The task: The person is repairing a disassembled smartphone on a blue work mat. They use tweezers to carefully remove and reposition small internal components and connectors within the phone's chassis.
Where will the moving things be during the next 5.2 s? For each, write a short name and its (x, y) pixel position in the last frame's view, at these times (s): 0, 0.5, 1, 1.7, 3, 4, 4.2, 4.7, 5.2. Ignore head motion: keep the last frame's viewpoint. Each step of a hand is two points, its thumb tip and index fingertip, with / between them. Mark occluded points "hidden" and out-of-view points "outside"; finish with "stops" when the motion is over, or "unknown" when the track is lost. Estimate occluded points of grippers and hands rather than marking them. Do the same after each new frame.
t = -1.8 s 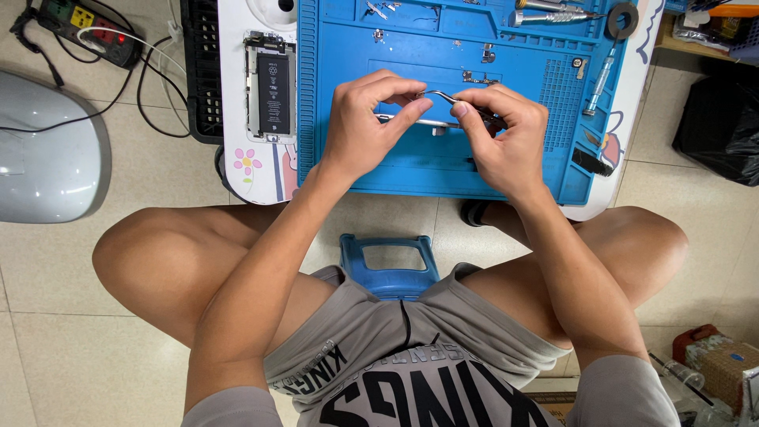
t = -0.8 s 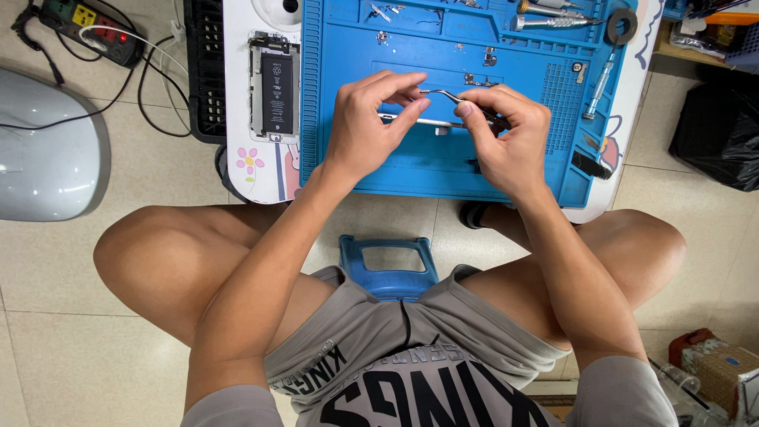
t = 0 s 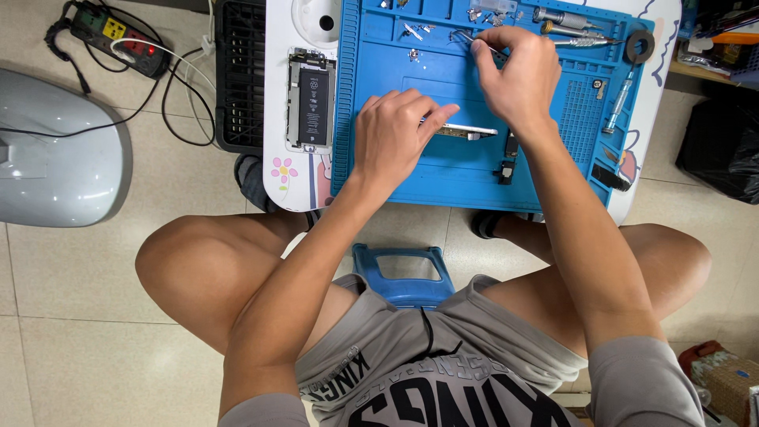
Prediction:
curved metal tweezers: (484, 45) (459, 34) (460, 38) (495, 117) (498, 115) (492, 121) (492, 121) (506, 115) (492, 118)
left hand: (455, 111)/(430, 121) (449, 106)/(425, 125) (451, 105)/(434, 119) (450, 98)/(472, 87) (459, 103)/(474, 98) stops
right hand: (477, 40)/(474, 42) (456, 34)/(456, 29) (459, 37)/(457, 32) (495, 118)/(491, 111) (499, 113)/(489, 112) (493, 117)/(482, 119) (492, 117)/(482, 119) (508, 109)/(499, 106) (494, 117)/(482, 116)

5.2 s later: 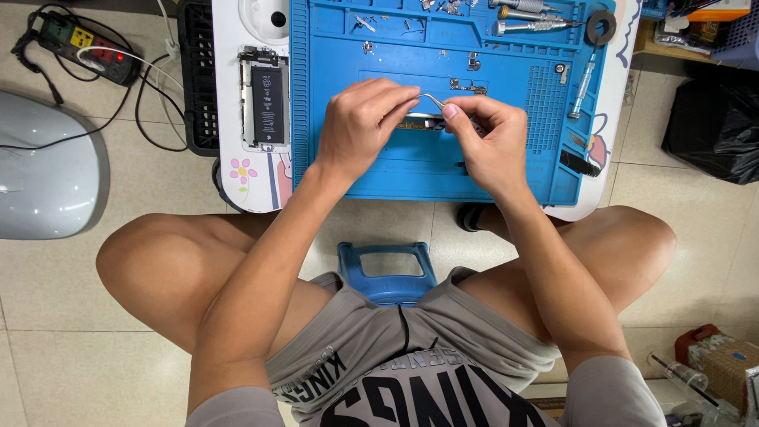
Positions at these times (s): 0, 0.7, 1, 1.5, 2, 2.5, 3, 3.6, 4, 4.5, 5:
curved metal tweezers: (446, 108) (444, 110) (446, 111) (446, 116) (442, 113) (442, 109) (406, 129) (394, 126) stops
open phone chassis: (415, 121) (415, 120) (417, 120) (421, 123) (417, 121) (407, 113) (400, 109) stops
left hand: (410, 95)/(423, 91) (417, 100)/(411, 100) (419, 104)/(412, 99) (422, 111)/(422, 101) (421, 108)/(417, 100) (407, 123)/(407, 95) (360, 110)/(379, 85) (359, 109)/(376, 79) (360, 114)/(376, 79) stops
right hand: (448, 106)/(437, 106) (445, 107)/(436, 109) (444, 108)/(437, 110) (443, 112)/(438, 113) (441, 111)/(433, 116) (439, 110)/(433, 111) (409, 129)/(405, 128) (396, 127)/(393, 125) stops

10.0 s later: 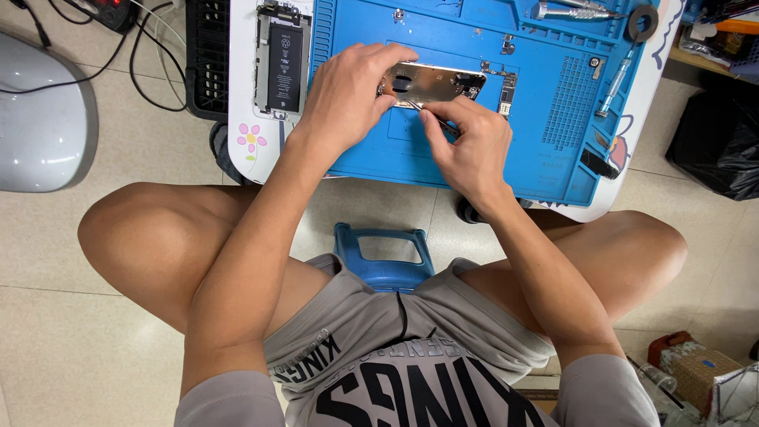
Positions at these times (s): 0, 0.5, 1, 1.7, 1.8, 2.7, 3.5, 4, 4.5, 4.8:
curved metal tweezers: (427, 113) (428, 113) (426, 112) (423, 112) (425, 113) outside outside (500, 99) (459, 131) (452, 133)
open phone chassis: (431, 84) (430, 85) (430, 85) (430, 85) (429, 84) (421, 88) (422, 90) (434, 94) (437, 99) (439, 100)
tiny metal phone part: hidden hidden hidden hidden hidden hidden hidden (475, 77) (437, 113) (428, 116)
left hand: (388, 99)/(411, 59) (390, 101)/(412, 58) (383, 93)/(412, 61) (384, 92)/(410, 60) (384, 91)/(411, 61) (389, 76)/(397, 69) (381, 78)/(412, 65) (393, 109)/(427, 87) (439, 129)/(435, 106) (435, 120)/(432, 110)
right hand: (427, 110)/(421, 111) (423, 112)/(422, 113) (422, 111)/(419, 111) (421, 112)/(419, 110) (424, 112)/(421, 113) outside outside (506, 106)/(500, 104) (464, 136)/(457, 139) (458, 137)/(451, 142)

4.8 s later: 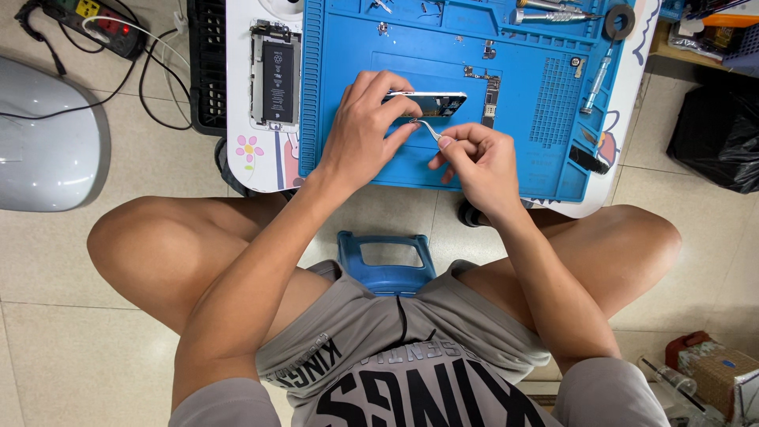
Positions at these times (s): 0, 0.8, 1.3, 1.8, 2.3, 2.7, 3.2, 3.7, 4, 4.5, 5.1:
curved metal tweezers: (436, 135) (446, 131) (442, 128) (441, 127) (435, 118) (416, 116) (415, 116) (415, 115) (415, 116) (415, 114) (424, 114)
left hand: (419, 123)/(414, 114) (416, 121)/(414, 112) (416, 123)/(411, 114) (416, 123)/(411, 117) (361, 112)/(394, 106) (363, 108)/(392, 108) (363, 107)/(390, 108) (363, 107)/(392, 107) (363, 107)/(391, 108) (364, 106)/(391, 108) (375, 103)/(395, 102)
right hand: (441, 139)/(436, 143) (447, 131)/(444, 131) (443, 129)/(442, 126) (444, 127)/(442, 125) (440, 118)/(438, 118) (421, 116)/(417, 117) (422, 115)/(418, 118) (424, 115)/(420, 117) (424, 115)/(421, 117) (422, 115)/(418, 116) (428, 112)/(426, 114)

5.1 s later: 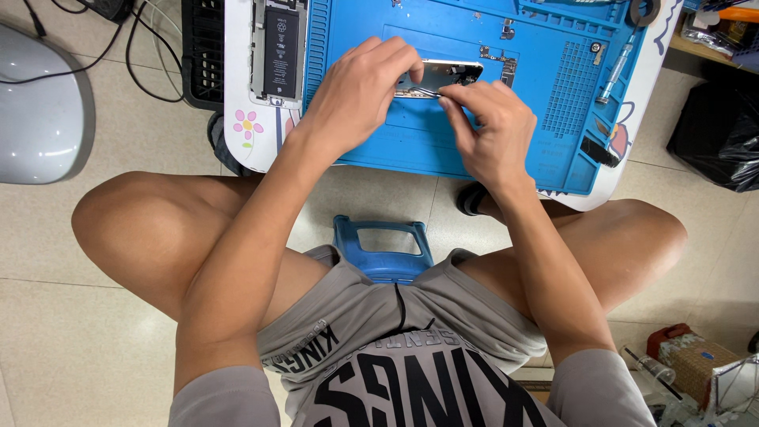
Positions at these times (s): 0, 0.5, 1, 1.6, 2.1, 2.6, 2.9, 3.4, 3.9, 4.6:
curved metal tweezers: (439, 95) (501, 98) (511, 105) (504, 106) (535, 99) (546, 113) (526, 113) (524, 112) (513, 113) (531, 121)
open phone chassis: (429, 78) (428, 88) (436, 96) (447, 82) stops
tiny metal phone part: hidden hidden (480, 94) (485, 92) (494, 85) (496, 102) (495, 106) (499, 111) (496, 129) (496, 123)
left hand: (387, 81)/(409, 80) (414, 64)/(428, 58) (441, 74)/(447, 60) (491, 101)/(500, 78) (494, 95)/(500, 78) (495, 107)/(507, 87) (490, 110)/(504, 89) (497, 115)/(509, 95) (504, 131)/(513, 118) (503, 117)/(508, 117)
right hand: (444, 94)/(441, 95) (503, 96)/(495, 91) (518, 108)/(509, 104) (514, 107)/(502, 101) (545, 103)/(532, 102) (511, 106)/(512, 101) (495, 109)/(498, 104) (498, 111)/(492, 121) (493, 125)/(486, 137) (491, 129)/(492, 121)

